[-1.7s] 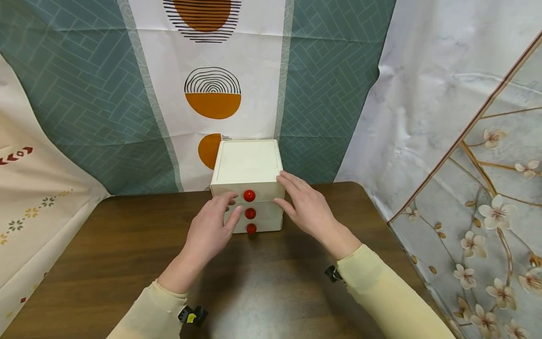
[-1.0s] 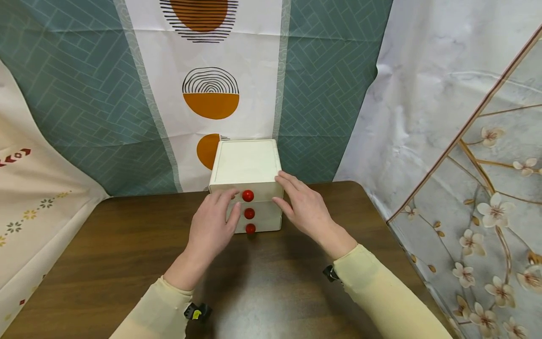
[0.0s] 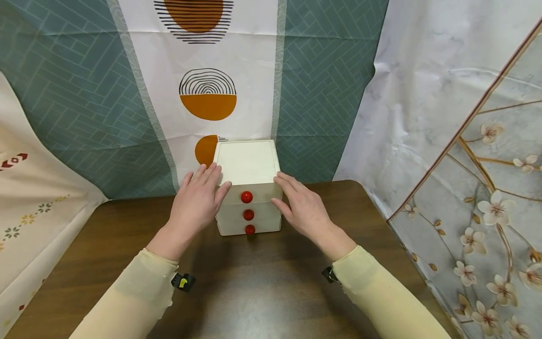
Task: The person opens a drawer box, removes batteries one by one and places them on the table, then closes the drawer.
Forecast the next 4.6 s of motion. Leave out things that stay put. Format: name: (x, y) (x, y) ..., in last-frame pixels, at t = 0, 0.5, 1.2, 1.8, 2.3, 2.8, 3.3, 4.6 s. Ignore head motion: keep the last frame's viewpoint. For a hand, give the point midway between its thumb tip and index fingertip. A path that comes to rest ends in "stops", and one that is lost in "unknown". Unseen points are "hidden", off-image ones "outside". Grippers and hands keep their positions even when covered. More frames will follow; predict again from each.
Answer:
left hand: (221, 177) (219, 170) (218, 167) stops
right hand: (271, 190) (271, 191) (267, 194) (257, 207) (249, 201) (243, 200) (241, 200) (240, 204)

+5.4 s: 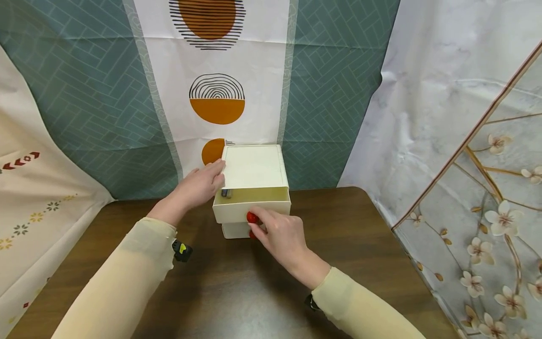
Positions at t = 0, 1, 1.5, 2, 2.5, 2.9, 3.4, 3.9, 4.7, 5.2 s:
cream drawer with red knob: (252, 206) (252, 213) (252, 215) (253, 216) (253, 218) (252, 220) stops
right hand: (247, 219) (246, 232) (248, 237) (248, 240) (248, 245) (248, 249) (247, 251) (248, 252) (250, 242) (243, 218)

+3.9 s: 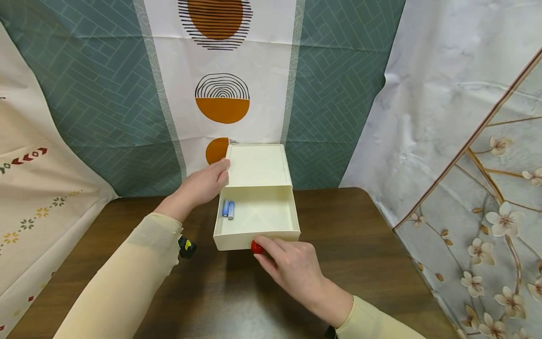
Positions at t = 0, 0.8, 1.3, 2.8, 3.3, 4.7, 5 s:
right hand: (253, 249) (255, 239) (248, 216) (230, 212) (230, 214) (231, 218) (231, 219)

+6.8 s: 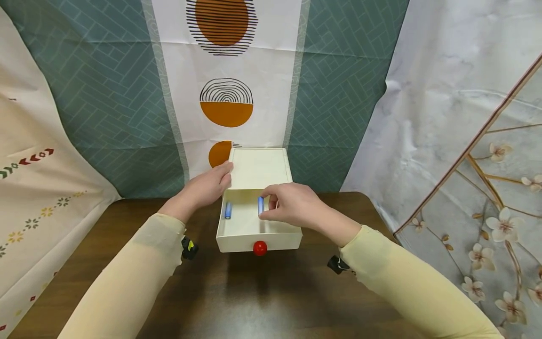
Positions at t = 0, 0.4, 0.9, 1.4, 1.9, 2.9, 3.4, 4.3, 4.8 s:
blue battery: (261, 205) (277, 205) (297, 205) (311, 208) (319, 216) (313, 221) stops
right hand: (259, 210) (275, 210) (294, 209) (310, 211) (317, 218) (311, 223) (310, 224) stops

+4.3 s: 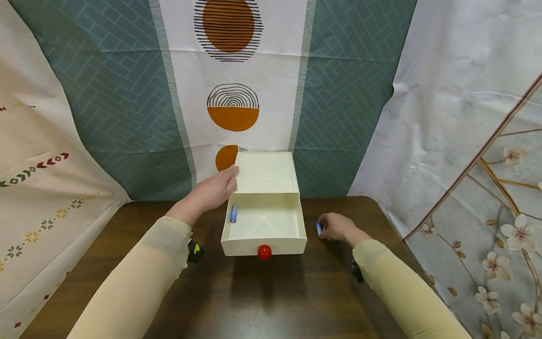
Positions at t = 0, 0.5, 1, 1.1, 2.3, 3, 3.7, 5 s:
right hand: (318, 231) (320, 231) (319, 223) (319, 219) (299, 199) (286, 200) (269, 201) (242, 217)

